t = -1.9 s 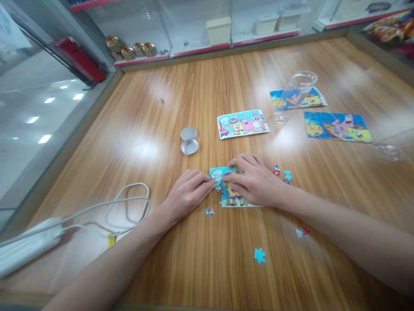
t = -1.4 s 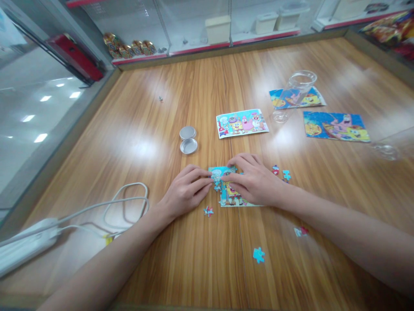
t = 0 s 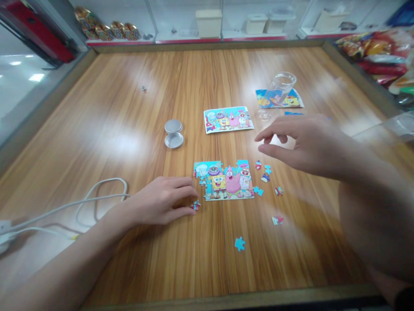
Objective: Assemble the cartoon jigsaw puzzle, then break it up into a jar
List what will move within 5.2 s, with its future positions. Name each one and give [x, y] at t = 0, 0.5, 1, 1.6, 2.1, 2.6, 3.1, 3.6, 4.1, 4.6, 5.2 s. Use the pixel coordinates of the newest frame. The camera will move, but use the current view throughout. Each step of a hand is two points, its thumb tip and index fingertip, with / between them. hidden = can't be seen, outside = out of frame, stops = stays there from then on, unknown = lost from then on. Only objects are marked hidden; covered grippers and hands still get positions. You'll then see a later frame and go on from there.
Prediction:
red and white puzzle piece: [278, 220] [278, 220] [259, 223] [264, 198] [240, 187] stops
red and blue puzzle piece: [258, 164] [258, 164] [258, 164] [258, 164] [256, 164] [256, 162] [238, 159] [201, 178] [204, 183] [205, 186] [202, 185]
left hand: [192, 209]/[195, 202] [198, 213]/[211, 217] [194, 184]/[198, 167] [198, 194]/[206, 172] [201, 195]/[207, 170] [201, 194]/[208, 171] [197, 188]/[203, 171] [199, 188]/[202, 176] [199, 189]/[206, 185] [199, 194]/[206, 193] [201, 194]/[204, 182]
right hand: [260, 146]/[257, 145] [285, 221]/[283, 212] [265, 221]/[266, 226] [267, 197]/[262, 201] [259, 164]/[257, 163] [260, 165]/[255, 161] [240, 160]/[242, 169] [206, 178]/[210, 189] [220, 188]/[212, 182] stops

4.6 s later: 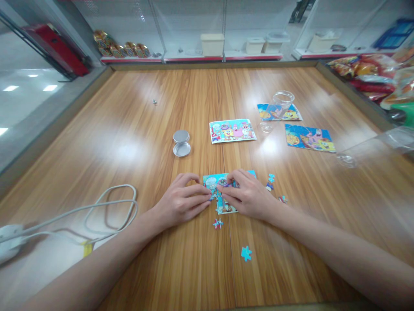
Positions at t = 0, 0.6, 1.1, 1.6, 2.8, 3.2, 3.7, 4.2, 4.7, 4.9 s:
red and blue puzzle piece: [212, 194] [209, 192] [203, 199] [204, 199] [205, 208] [205, 208] [205, 208] [205, 208] [207, 207] [208, 203]
dark red striped puzzle piece: [283, 200] [283, 200] [283, 200] [283, 200] [284, 200] [277, 193] [210, 187] stops
left hand: [206, 201]/[212, 200] [208, 201]/[211, 189] [205, 204]/[205, 196] [205, 205]/[202, 197] [209, 214]/[225, 197] [210, 215]/[224, 195] [207, 196]/[209, 186] [207, 196]/[212, 195] [206, 213]/[207, 205] [209, 208]/[210, 200]
right hand: [226, 195]/[219, 190] [226, 195]/[219, 190] [227, 195]/[219, 190] [226, 195]/[219, 190] [287, 206]/[288, 202] [275, 199]/[276, 201] [215, 185]/[213, 186] [222, 188]/[221, 190] stops

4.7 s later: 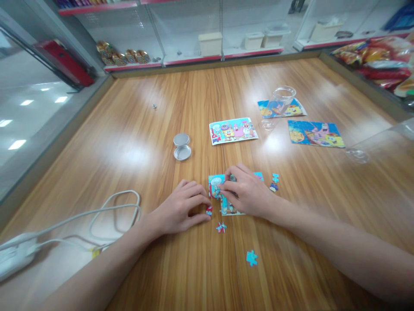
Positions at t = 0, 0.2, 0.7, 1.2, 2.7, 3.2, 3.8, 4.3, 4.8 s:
red and turquoise puzzle piece: [221, 227] [221, 227] [221, 227] [221, 230] [220, 229] [226, 203] [221, 201] [219, 200] [218, 199]
red and blue puzzle piece: [209, 211] [211, 206] stops
left hand: [209, 217]/[210, 208] [212, 212]/[213, 203] [209, 208]/[213, 201] [204, 204]/[218, 195] [206, 205]/[220, 194] [206, 204]/[220, 194] [207, 204]/[220, 195] stops
right hand: [224, 190]/[224, 193] [224, 190]/[225, 193] [224, 189]/[225, 193] [223, 233]/[226, 228] [225, 228]/[225, 230] [231, 203]/[229, 205] [224, 205]/[222, 203] [225, 201]/[222, 201] [223, 197]/[223, 200]

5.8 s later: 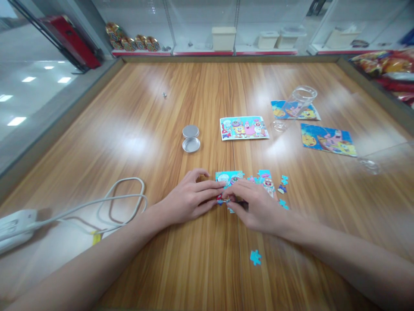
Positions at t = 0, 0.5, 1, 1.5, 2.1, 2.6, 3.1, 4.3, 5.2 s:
red and turquoise puzzle piece: [224, 198] [229, 186] [228, 187] [230, 186] [224, 196] [224, 197] [232, 187] [240, 195] [240, 195]
left hand: [215, 202]/[227, 193] [215, 202]/[226, 194] [215, 202]/[226, 193] [216, 202]/[227, 193] [216, 203]/[223, 187] [215, 202]/[224, 191] [217, 200]/[233, 186] [214, 198]/[231, 193] [211, 200]/[229, 196]
right hand: [231, 202]/[225, 202] [231, 188]/[227, 185] [230, 187]/[233, 189] [232, 187]/[234, 184] [230, 200]/[225, 196] [231, 202]/[225, 199] [236, 190]/[232, 188] [284, 190]/[280, 191] [286, 186]/[282, 184]

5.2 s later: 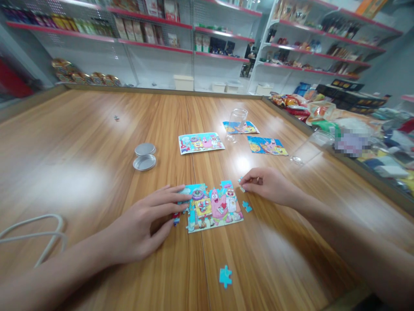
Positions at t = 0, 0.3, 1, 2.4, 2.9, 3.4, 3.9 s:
turquoise puzzle piece: [225, 276] [225, 276] [225, 279] [217, 185] [211, 185] stops
left hand: [170, 221]/[190, 210] [170, 221]/[189, 210] [172, 223]/[191, 211] [180, 237]/[203, 216] stops
right hand: [245, 187]/[242, 187] [251, 209]/[247, 208] [230, 282]/[230, 276] [217, 183]/[217, 185] [212, 183]/[210, 185] [214, 173]/[211, 171] [240, 205]/[238, 200]

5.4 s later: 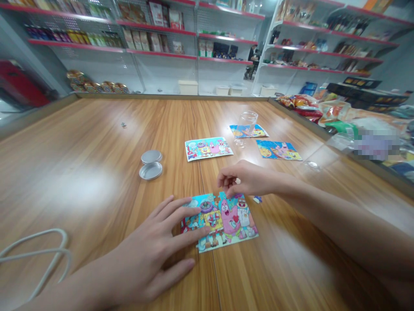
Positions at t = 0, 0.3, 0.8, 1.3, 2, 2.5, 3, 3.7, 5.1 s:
turquoise puzzle piece with white back: [237, 181] [229, 184] hidden hidden [208, 180] stops
light blue puzzle piece: hidden hidden [253, 189] [253, 189] [253, 189] [253, 189] [253, 189] [253, 189] [242, 186]
left hand: [187, 255]/[212, 228] [186, 255]/[211, 229] [187, 255]/[212, 231] [187, 252]/[213, 229] [187, 255]/[212, 230] [215, 274]/[235, 222] [228, 264]/[241, 221] [226, 258]/[244, 219] unknown
right hand: [228, 196]/[222, 189] [225, 200]/[217, 191] [228, 184]/[230, 180] [230, 202]/[231, 193] [227, 193]/[227, 189] [229, 191]/[227, 188] [231, 190]/[232, 192] [234, 190]/[231, 192] [240, 192]/[245, 187]

